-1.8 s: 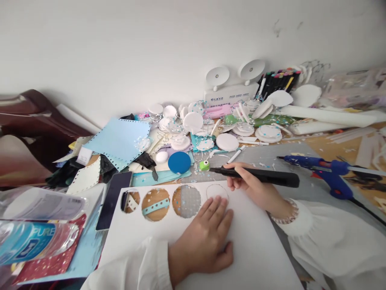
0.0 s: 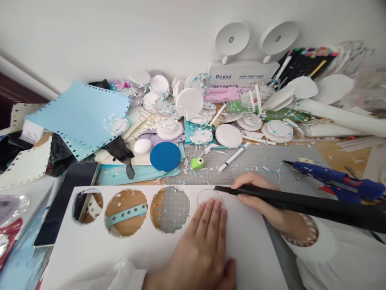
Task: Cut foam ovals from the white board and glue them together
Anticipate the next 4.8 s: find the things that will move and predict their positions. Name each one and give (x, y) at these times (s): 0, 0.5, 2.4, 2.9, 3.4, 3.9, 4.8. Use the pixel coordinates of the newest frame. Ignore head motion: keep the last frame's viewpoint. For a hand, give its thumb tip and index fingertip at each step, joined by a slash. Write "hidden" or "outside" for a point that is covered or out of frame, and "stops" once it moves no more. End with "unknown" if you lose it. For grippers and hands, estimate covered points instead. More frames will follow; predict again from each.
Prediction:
black craft knife: (286, 201) (288, 216) (291, 243) (293, 239) (294, 240) (292, 262) (297, 255)
white foam board with oval holes: (163, 246) (163, 246) (163, 246) (163, 246) (163, 246) (162, 253) (165, 256)
left hand: (234, 260)/(227, 212) (234, 261)/(227, 213) (235, 260)/(228, 214) (223, 250)/(221, 203) (218, 234)/(211, 191) (222, 217)/(201, 178) (223, 223)/(203, 179)
right hand: (239, 192)/(234, 190) (241, 199)/(235, 202) (242, 213)/(247, 224) (244, 211)/(242, 214) (243, 209)/(242, 215) (237, 208)/(233, 208) (242, 212)/(240, 217)

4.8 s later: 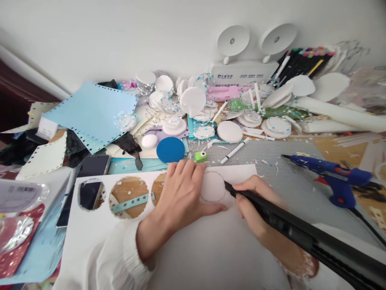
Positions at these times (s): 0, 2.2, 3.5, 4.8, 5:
black craft knife: (286, 226) (308, 204) (279, 213) (251, 239) (255, 235)
white foam board with oval holes: (172, 235) (178, 244) hidden (167, 234) (167, 235)
left hand: (224, 207)/(205, 169) (204, 186)/(183, 192) unknown
right hand: (241, 195)/(238, 199) (250, 184)/(251, 188) (234, 202)/(224, 198) (222, 220)/(217, 224) (226, 219)/(223, 225)

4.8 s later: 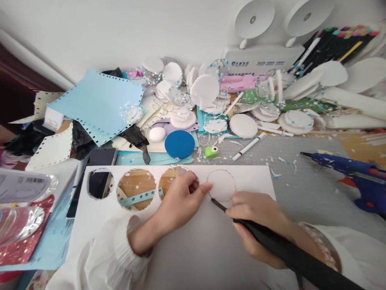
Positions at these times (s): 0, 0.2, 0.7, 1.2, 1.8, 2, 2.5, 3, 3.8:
black craft knife: (274, 243) (280, 240) (272, 239) (282, 236) (294, 232) (299, 231) (296, 212) (266, 242) (257, 252)
white foam board with oval holes: (178, 232) (178, 233) (179, 234) (179, 235) (180, 235) (180, 235) (181, 236) (179, 236) (177, 240)
left hand: (212, 182)/(196, 193) (213, 184)/(197, 195) (212, 185)/(197, 195) (213, 185)/(198, 195) (213, 186)/(198, 196) (214, 186)/(199, 197) (212, 181)/(200, 196) (207, 176)/(197, 194) (206, 177)/(197, 194)
right hand: (238, 220)/(233, 225) (244, 220)/(241, 226) (236, 216)/(233, 223) unknown

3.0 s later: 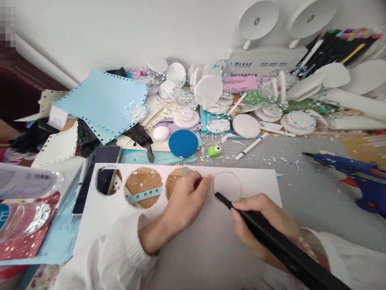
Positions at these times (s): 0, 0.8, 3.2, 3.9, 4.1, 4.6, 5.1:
black craft knife: (270, 238) (261, 248) hidden (268, 136) (263, 133) (260, 136) (254, 139)
left hand: (211, 174)/(202, 192) (210, 175)/(201, 192) (218, 188)/(203, 195) (220, 196)/(202, 198) stops
right hand: (235, 213)/(232, 208) (225, 207)/(224, 210) unknown

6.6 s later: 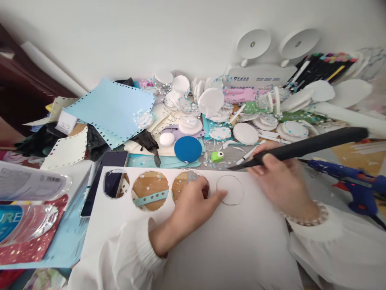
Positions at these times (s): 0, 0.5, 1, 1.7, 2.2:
black craft knife: (293, 150) (278, 153) (278, 153) (294, 155) hidden
right hand: (266, 151)/(260, 153) (244, 161)/(244, 165) (240, 165)/(240, 166) (241, 159)/(251, 171) unknown

